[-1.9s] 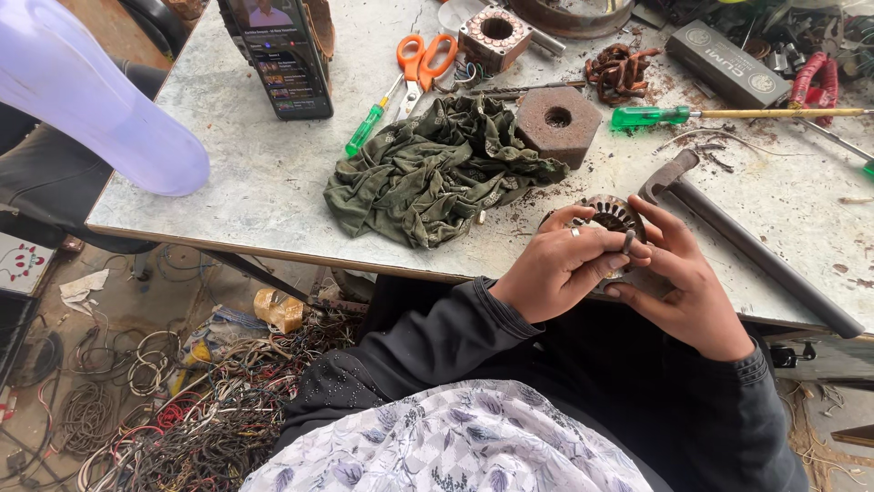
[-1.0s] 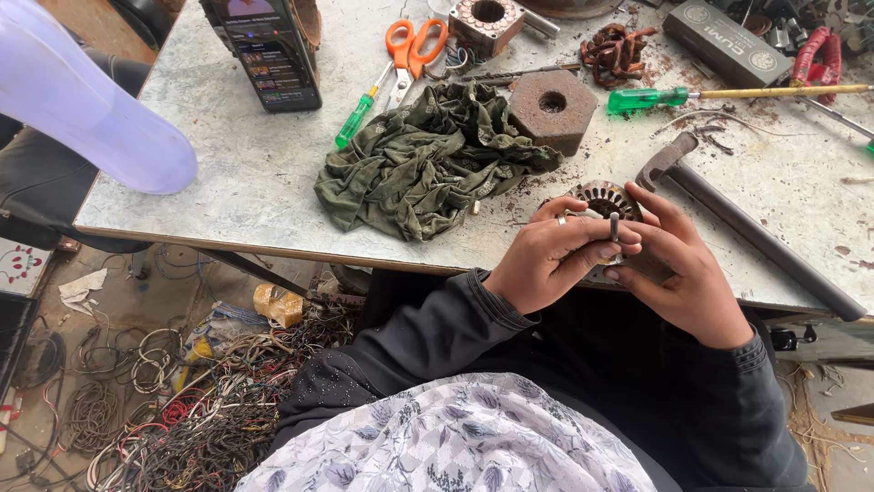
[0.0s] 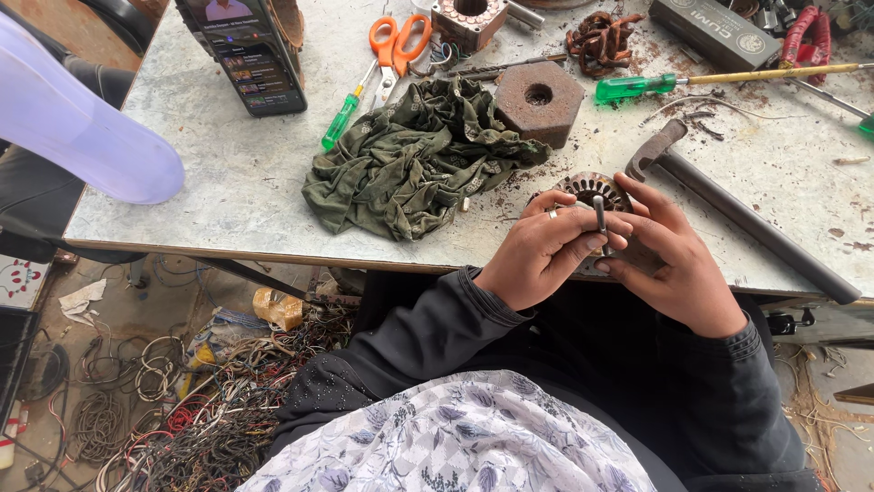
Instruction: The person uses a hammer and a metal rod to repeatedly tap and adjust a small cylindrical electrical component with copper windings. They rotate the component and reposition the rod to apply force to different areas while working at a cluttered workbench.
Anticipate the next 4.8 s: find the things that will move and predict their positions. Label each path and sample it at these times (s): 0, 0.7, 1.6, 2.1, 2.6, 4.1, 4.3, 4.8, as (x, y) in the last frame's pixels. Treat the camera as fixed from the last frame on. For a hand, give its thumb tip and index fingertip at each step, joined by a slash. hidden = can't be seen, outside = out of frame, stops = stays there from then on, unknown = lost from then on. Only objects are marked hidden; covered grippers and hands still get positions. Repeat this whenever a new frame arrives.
short metal rod: (601, 221) (603, 221) (615, 222) (618, 217) (628, 262) (611, 282) (607, 284) (604, 290)
left hand: (598, 243)/(618, 225) (599, 245)/(618, 226) (599, 240)/(615, 219) (603, 240)/(620, 216) (614, 263)/(625, 246) (616, 272)/(632, 260) (615, 274)/(631, 263) (615, 277)/(626, 269)
right hand: (605, 269)/(601, 220) (608, 268)/(599, 222) (608, 268)/(602, 220) (603, 266)/(600, 217) (603, 252)/(593, 219) (625, 240)/(621, 222) (625, 240)/(624, 226) (626, 247)/(629, 234)

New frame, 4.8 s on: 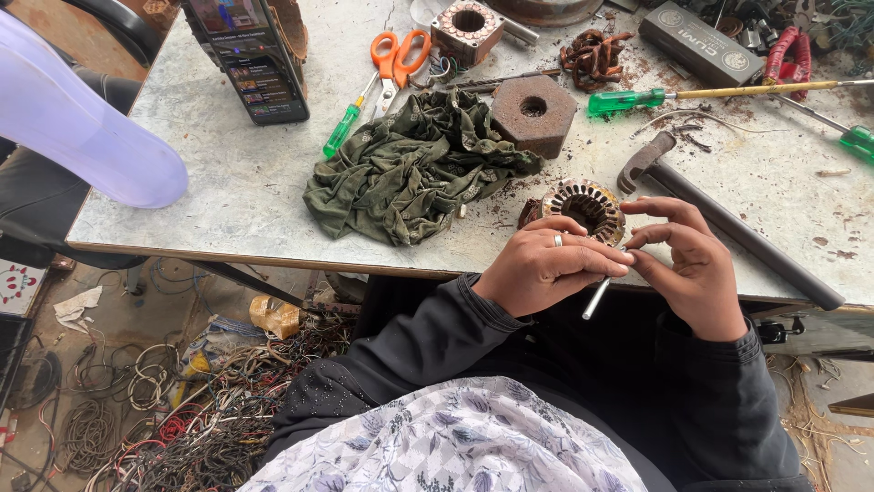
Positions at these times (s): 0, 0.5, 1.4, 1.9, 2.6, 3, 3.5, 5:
claw hammer: (718, 215) (718, 215) (718, 215) (718, 215) (718, 215) (718, 215) (734, 190) outside
short metal rod: (598, 294) (595, 300) (597, 232) (621, 207) (617, 204) (622, 209) (620, 213) (622, 224)
left hand: (608, 280)/(619, 273) (609, 283)/(620, 275) (594, 250)/(606, 234) (612, 234)/(624, 217) (604, 233)/(617, 217) (602, 233)/(619, 217) (599, 237)/(611, 220) (597, 246)/(614, 231)
right hand: (619, 252)/(622, 239) (618, 252)/(615, 236) (620, 243)/(618, 229) (626, 243)/(628, 230) (650, 231)/(653, 223) (680, 219)/(712, 190) (737, 197)/(741, 180) (838, 294)/(862, 231)

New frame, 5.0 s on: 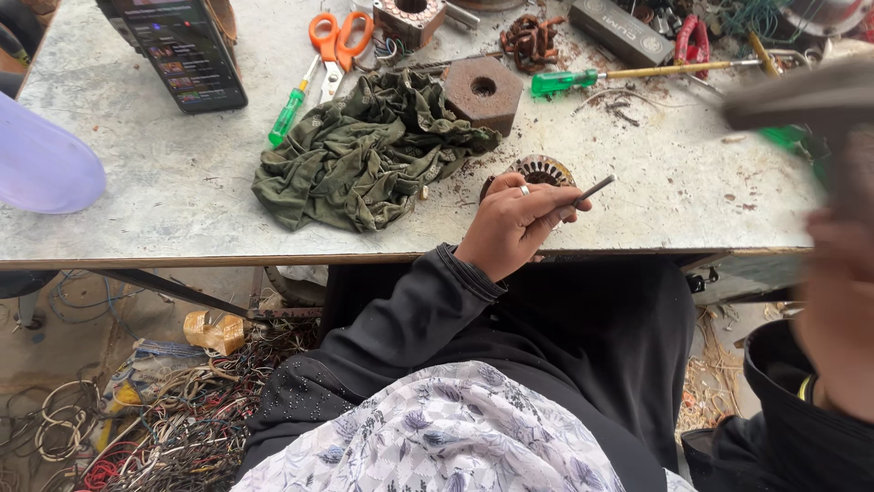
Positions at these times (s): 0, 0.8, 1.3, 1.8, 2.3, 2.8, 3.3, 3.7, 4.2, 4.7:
claw hammer: (833, 144) (829, 131) (699, 207) (655, 188) (656, 199) (658, 199) (650, 204) (663, 196) (669, 189) (658, 189)
short metal rod: (586, 194) (584, 199) (586, 204) (569, 206) (566, 217) (550, 222) (546, 170) (540, 160) (571, 168) (577, 172)
slotted cylindrical stator with copper windings: (538, 183) (538, 183) (538, 183) (538, 183) (538, 183) (544, 200) (548, 186) (548, 179) stops
left hand: (564, 217)/(579, 201) (565, 218)/(578, 207) (569, 217)/(582, 207) (569, 222)/(568, 204) (571, 219)/(570, 210) (537, 245)/(547, 213) (532, 187)/(545, 166) (544, 178)/(562, 159) (568, 186)/(582, 169) (570, 192)/(582, 167)
right hand: (770, 236)/(784, 182) (748, 244)/(755, 183) (723, 254)/(712, 194) (644, 199)/(650, 156) (635, 205)/(629, 166) (637, 205)/(631, 169) (634, 205)/(628, 174) (637, 202)/(634, 167) (636, 193)/(632, 147) (633, 194)/(630, 157)

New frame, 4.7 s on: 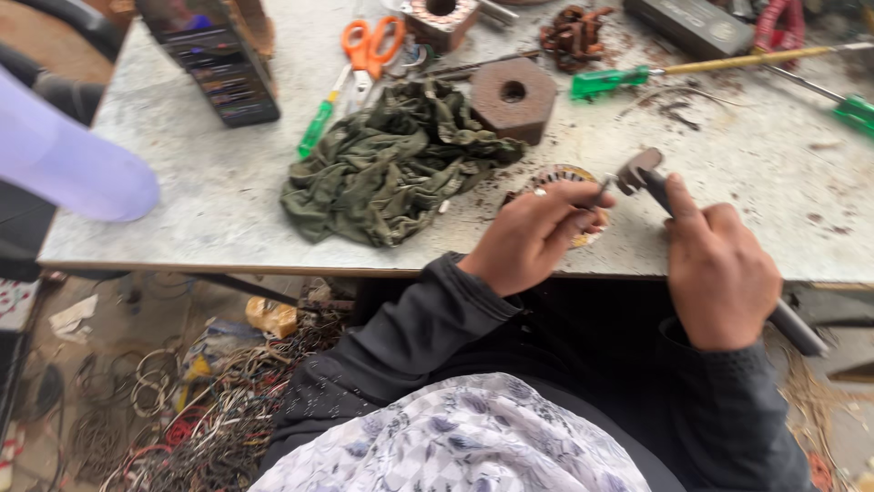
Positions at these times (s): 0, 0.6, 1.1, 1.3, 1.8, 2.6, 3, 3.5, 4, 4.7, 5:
claw hammer: (690, 223) (692, 225) (690, 224) (690, 224) (691, 225) (731, 223) (757, 240) (856, 200) outside (720, 208) (695, 190)
short metal rod: (598, 195) (605, 200) (598, 204) (606, 206) (608, 209) (611, 216) (612, 213) (608, 215) (604, 215) (606, 224) (608, 214)
left hand: (591, 217)/(604, 191) (595, 224)/(606, 205) (593, 223)/(602, 207) (596, 229)/(606, 211) (594, 230)/(607, 212) (592, 238)/(606, 218) (595, 237)/(610, 218) (593, 232)/(605, 214) (587, 233)/(599, 217) (589, 235)/(608, 215) (596, 235)/(606, 216)
right hand: (675, 215)/(671, 174) (673, 215)/(672, 173) (675, 224)/(674, 185) (677, 226)/(675, 182) (677, 225)/(675, 183) (722, 245)/(751, 191) (794, 287)/(815, 219) (825, 297)/(818, 241) (819, 307)/(800, 261) (709, 214)/(702, 167) (683, 194)/(671, 164)

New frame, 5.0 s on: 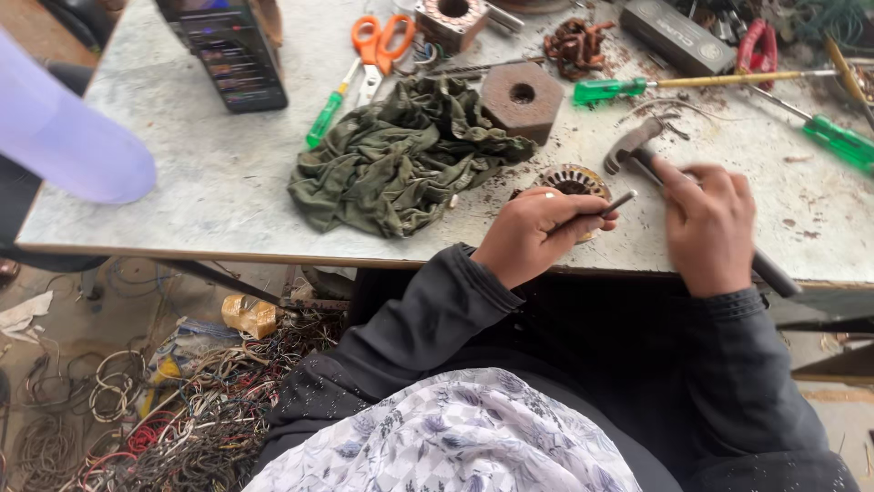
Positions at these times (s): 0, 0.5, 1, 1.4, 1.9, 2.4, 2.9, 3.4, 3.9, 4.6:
claw hammer: (683, 189) (690, 195) (690, 195) (690, 195) (690, 195) (680, 191) (741, 145) outside (780, 194) (677, 199)
short metal rod: (610, 206) (627, 218) (612, 181) (611, 192) (609, 202) (605, 214) (598, 211) (601, 211) (593, 204) (606, 203)
left hand: (599, 226)/(608, 208) (612, 233)/(614, 209) (602, 202)/(613, 178) (598, 215)/(607, 190) (597, 225)/(606, 198) (599, 230)/(603, 210) (596, 227)/(595, 210) (597, 230)/(596, 213) (594, 225)/(591, 208) (593, 222)/(599, 204)
right hand: (671, 192)/(661, 164) (583, 254)/(584, 222) (580, 254)/(586, 211) (578, 254)/(585, 217) (581, 251)/(587, 215) (648, 197)/(658, 162) (746, 182)/(765, 121) (756, 274)/(748, 221) (777, 282)/(764, 252) (668, 208)/(656, 171)

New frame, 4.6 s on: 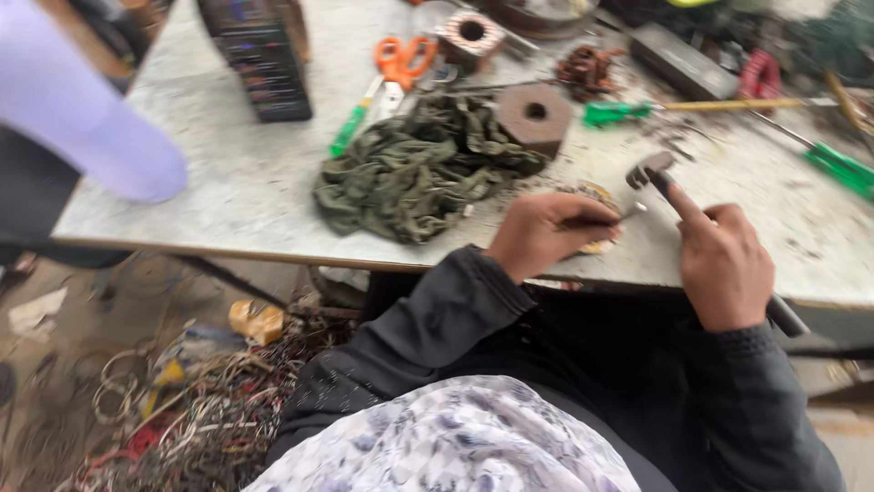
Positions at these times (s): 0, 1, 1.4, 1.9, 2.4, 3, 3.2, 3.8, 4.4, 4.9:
claw hammer: (691, 219) (696, 228) (696, 228) (696, 228) (696, 228) (696, 228) (696, 228) (696, 228) (696, 209) (722, 198)
short metal rod: (621, 217) (616, 202) (612, 206) (620, 233) (616, 249) (604, 249) (603, 244) (616, 170) (625, 182) (632, 185)
slotted cylindrical stator with copper windings: (584, 213) (599, 214) (596, 212) (598, 209) (608, 216) (596, 216) (593, 221) (600, 223) stops
left hand: (609, 235)/(614, 218) (609, 220)/(620, 199) (603, 226)/(616, 203) (611, 246)/(616, 226) (607, 254)/(614, 240) (597, 255)/(609, 233) (610, 245)/(606, 215) (609, 185)/(622, 169) (617, 195)/(629, 180) (622, 199)/(632, 182)
right hand: (682, 226)/(671, 190) (602, 259)/(598, 236) (602, 260)/(596, 238) (598, 266)/(610, 217) (603, 275)/(605, 241) (602, 283)/(599, 243) (601, 285)/(599, 249) (599, 291)/(607, 236) (690, 211)/(698, 192) (756, 221)/(750, 185)

